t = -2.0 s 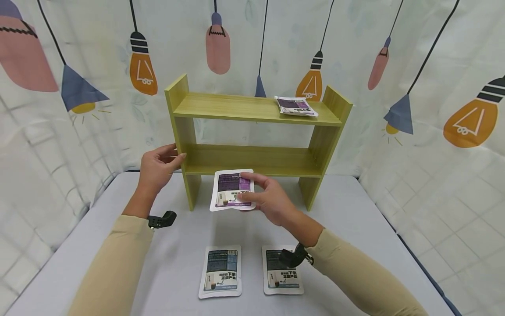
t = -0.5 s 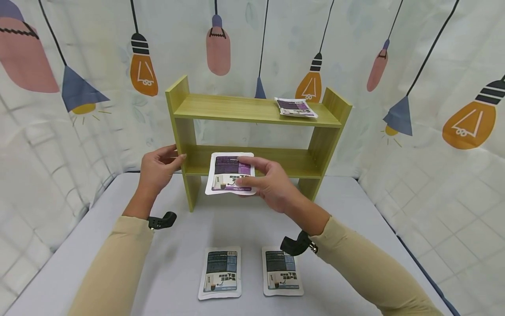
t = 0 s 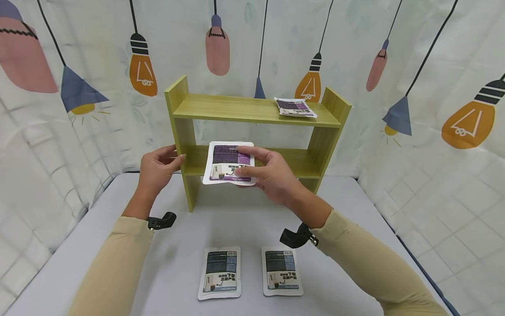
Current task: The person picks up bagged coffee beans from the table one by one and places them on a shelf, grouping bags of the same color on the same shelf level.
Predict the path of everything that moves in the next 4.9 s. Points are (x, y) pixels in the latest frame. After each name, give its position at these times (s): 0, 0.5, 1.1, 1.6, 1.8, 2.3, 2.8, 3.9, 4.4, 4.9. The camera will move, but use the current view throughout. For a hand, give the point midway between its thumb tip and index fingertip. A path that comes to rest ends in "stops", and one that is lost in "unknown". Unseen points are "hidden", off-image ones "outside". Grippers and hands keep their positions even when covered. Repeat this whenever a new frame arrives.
purple and white coffee bag: (230, 163) (230, 153) (228, 141) (227, 133) (226, 131) (226, 127) (225, 125) (223, 117) (223, 115) (223, 111)
right hand: (228, 160) (228, 149) (226, 137) (225, 128) (225, 126) (224, 122) (222, 123) (220, 118) (219, 115) (218, 113)

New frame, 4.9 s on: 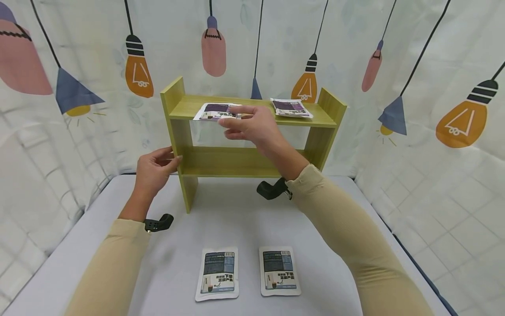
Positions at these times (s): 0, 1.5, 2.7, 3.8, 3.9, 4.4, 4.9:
right hand: (214, 114) (213, 111) (212, 107) (227, 126) (230, 129) (239, 148) (246, 177)

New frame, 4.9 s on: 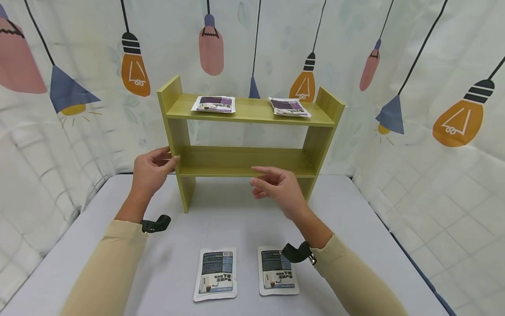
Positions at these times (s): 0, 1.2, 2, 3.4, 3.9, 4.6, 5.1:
right hand: (244, 176) (263, 226) (273, 253) (271, 268) stops

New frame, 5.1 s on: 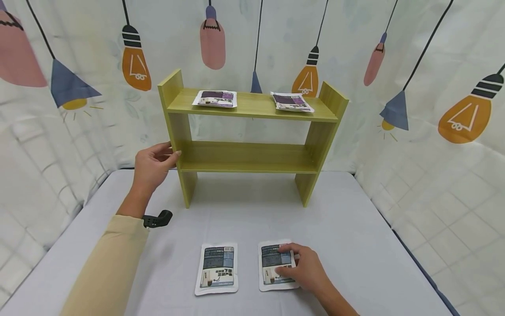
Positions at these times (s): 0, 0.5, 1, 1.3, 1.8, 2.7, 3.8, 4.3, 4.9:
teal and white coffee bag: (279, 264) (277, 264) (275, 264) (273, 264) (272, 263) (272, 256) (273, 235) (275, 228) (278, 221)
right hand: (269, 265) (267, 265) (265, 266) (263, 264) (263, 265) (264, 257) (267, 235) (268, 229) (272, 220)

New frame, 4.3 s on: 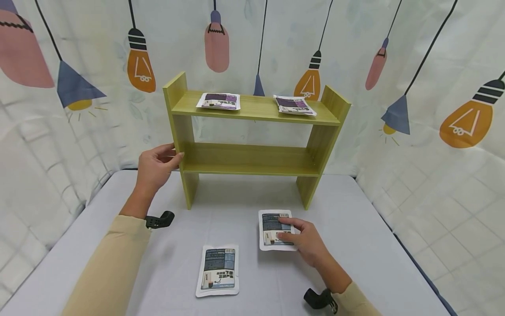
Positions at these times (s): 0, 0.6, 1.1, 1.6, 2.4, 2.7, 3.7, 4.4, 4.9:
teal and white coffee bag: (277, 230) (280, 223) (283, 215) (285, 208) (289, 197) (290, 191) (292, 182) stops
right hand: (270, 230) (273, 222) (277, 214) (280, 207) (285, 196) (286, 190) (289, 179) (289, 180) (288, 184)

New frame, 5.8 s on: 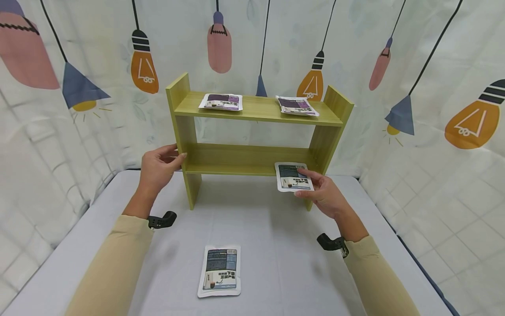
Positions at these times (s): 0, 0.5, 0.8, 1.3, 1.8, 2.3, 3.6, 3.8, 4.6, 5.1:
teal and white coffee bag: (294, 176) (294, 175) (294, 173) (293, 171) (293, 169) (293, 168) (292, 164) (292, 164) (291, 161) (290, 160)
right hand: (291, 183) (291, 180) (291, 178) (291, 177) (291, 176) stops

